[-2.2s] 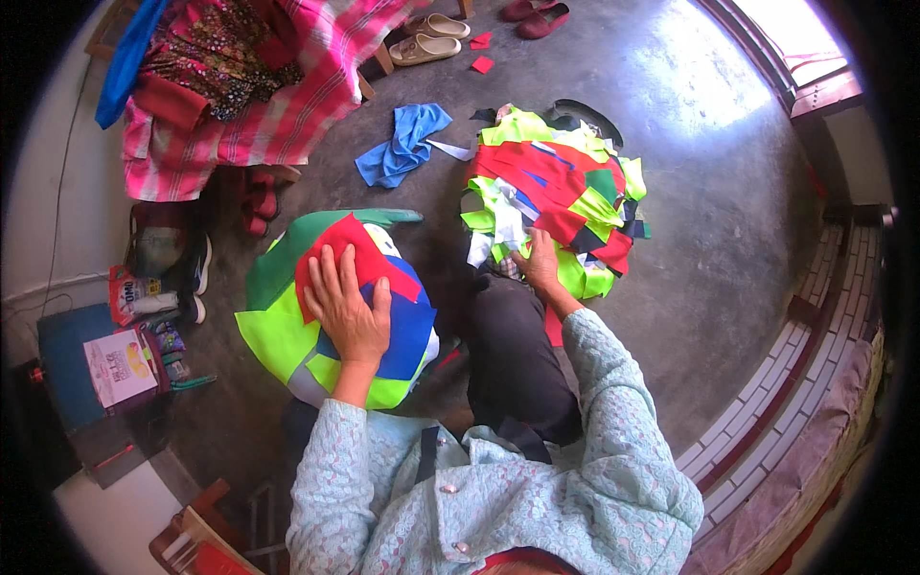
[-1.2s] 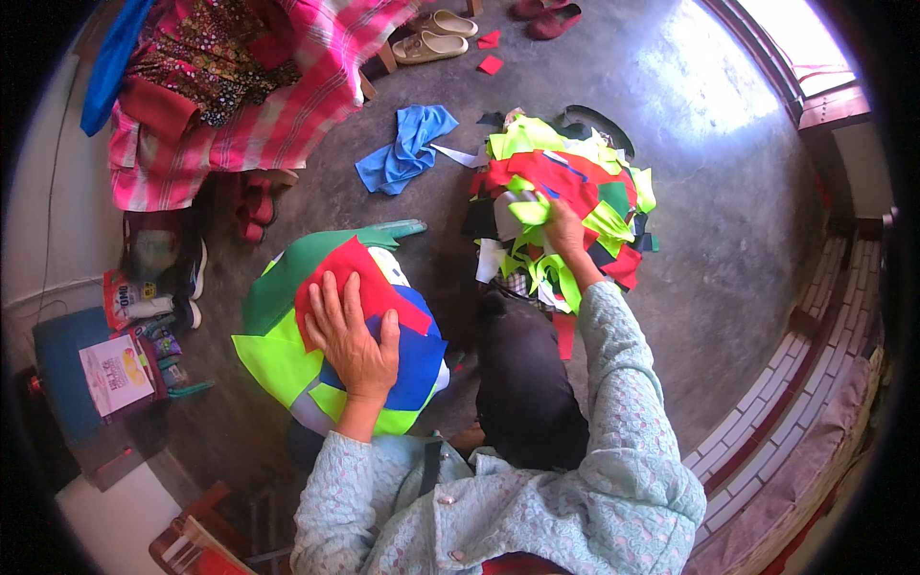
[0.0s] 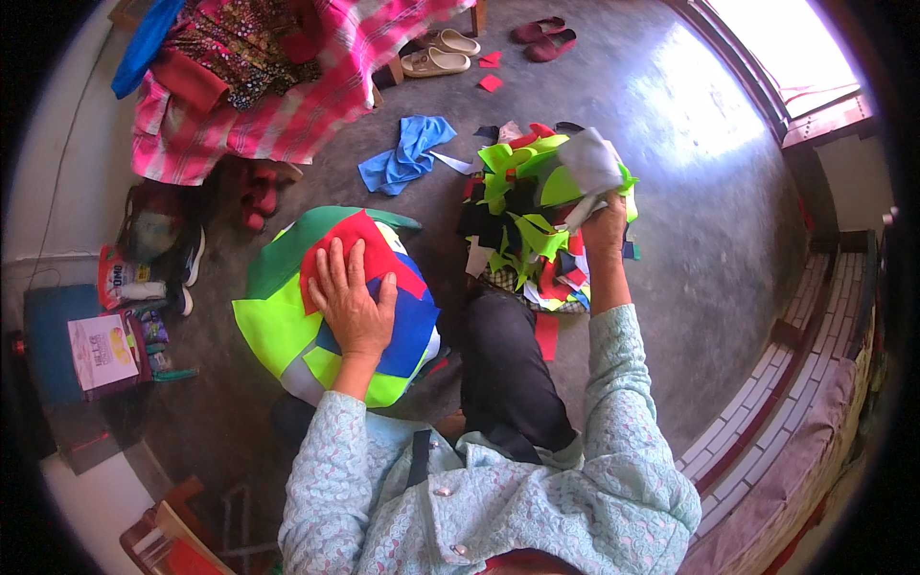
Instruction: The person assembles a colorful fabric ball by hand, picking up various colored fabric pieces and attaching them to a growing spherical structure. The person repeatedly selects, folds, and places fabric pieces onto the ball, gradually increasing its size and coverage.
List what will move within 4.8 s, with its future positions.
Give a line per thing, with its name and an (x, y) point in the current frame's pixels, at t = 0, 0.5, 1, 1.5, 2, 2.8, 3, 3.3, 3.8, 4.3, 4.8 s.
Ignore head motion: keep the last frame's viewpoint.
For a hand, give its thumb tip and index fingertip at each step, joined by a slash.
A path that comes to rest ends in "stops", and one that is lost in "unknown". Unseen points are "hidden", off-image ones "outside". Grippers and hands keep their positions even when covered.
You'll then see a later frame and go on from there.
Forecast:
bunch of grey and neon green fabric scraps: (586, 170) (548, 230) stops
bunch of red and neon green fabric scraps: hidden (552, 182) (552, 182) (546, 180) (554, 188) (607, 159) (616, 150) (646, 123) (722, 90) (856, 195) (521, 370)
right hand: (610, 186)/(606, 170) (572, 270)/(571, 268) (566, 253)/(574, 250) (537, 209)/(566, 190) (556, 213)/(561, 201) (631, 156)/(632, 146) (659, 142)/(654, 132) (715, 129)/(698, 107) (798, 76)/(777, 45) unknown

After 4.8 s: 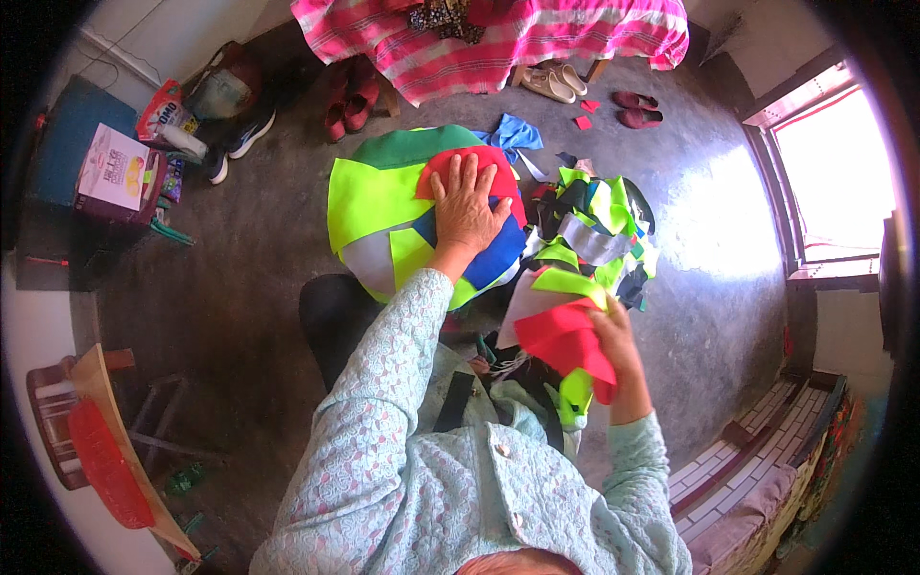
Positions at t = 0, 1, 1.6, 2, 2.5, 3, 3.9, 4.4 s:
left hand: (506, 200)/(490, 164) (587, 293)/(581, 281) (573, 291)/(570, 278) (574, 286)/(570, 278) (574, 283)/(571, 276) (574, 283)/(571, 275) (571, 278)/(569, 268) (572, 272)/(568, 264)
right hand: (585, 310)/(587, 283) (571, 306)/(592, 291) (533, 317)/(543, 307) (534, 324)/(546, 315) (534, 329)/(547, 328) (527, 335)/(543, 329) (512, 338)/(526, 340) (516, 333)/(538, 321)

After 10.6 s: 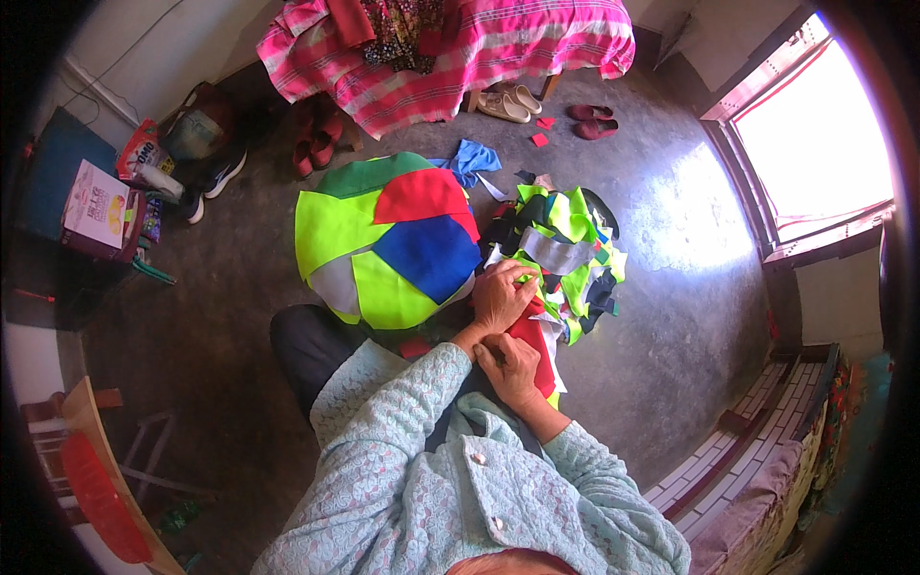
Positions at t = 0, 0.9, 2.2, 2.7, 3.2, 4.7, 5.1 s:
bunch of red and neon green fabric scraps: (530, 333) (532, 330) (521, 335) (522, 337) (519, 342) (509, 311) (508, 311)
neon green fabric piece: hidden hidden (526, 278) (526, 283) (530, 289) (357, 162) (366, 195)
left hand: (536, 280)/(530, 274) (536, 279)/(532, 273) (528, 292)/(525, 280) (532, 297)/(529, 289) (538, 298)/(535, 289) (313, 153)/(324, 143) (344, 196)/(342, 184)
right hand: (476, 350)/(489, 346) (483, 354)/(495, 344) (498, 361)/(528, 317) (499, 359)/(535, 315) stops

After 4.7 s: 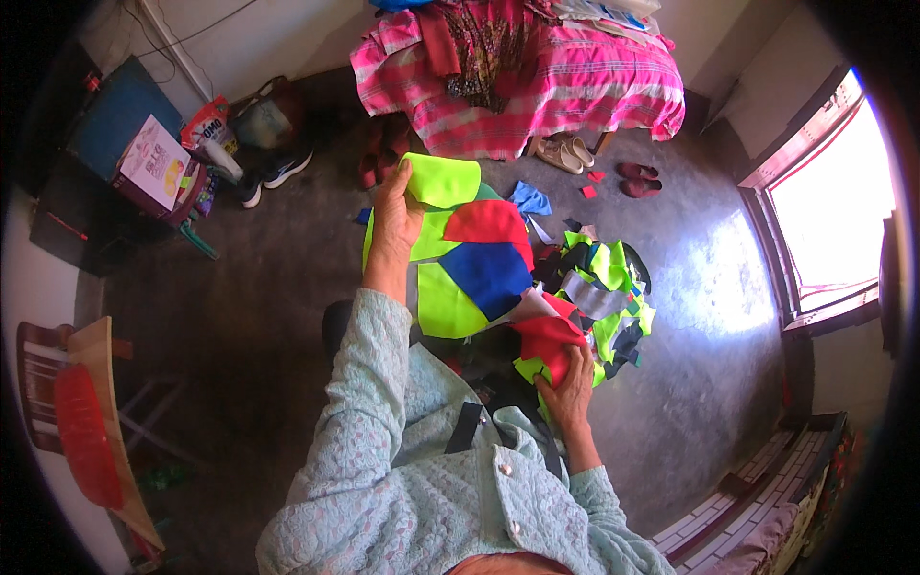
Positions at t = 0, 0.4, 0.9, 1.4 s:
neon green fabric piece: (440, 180) (432, 214) (440, 194) (437, 215)
left hand: (403, 163)/(412, 157) (412, 211)/(411, 200) (422, 185)/(420, 169) (409, 214)/(410, 198)

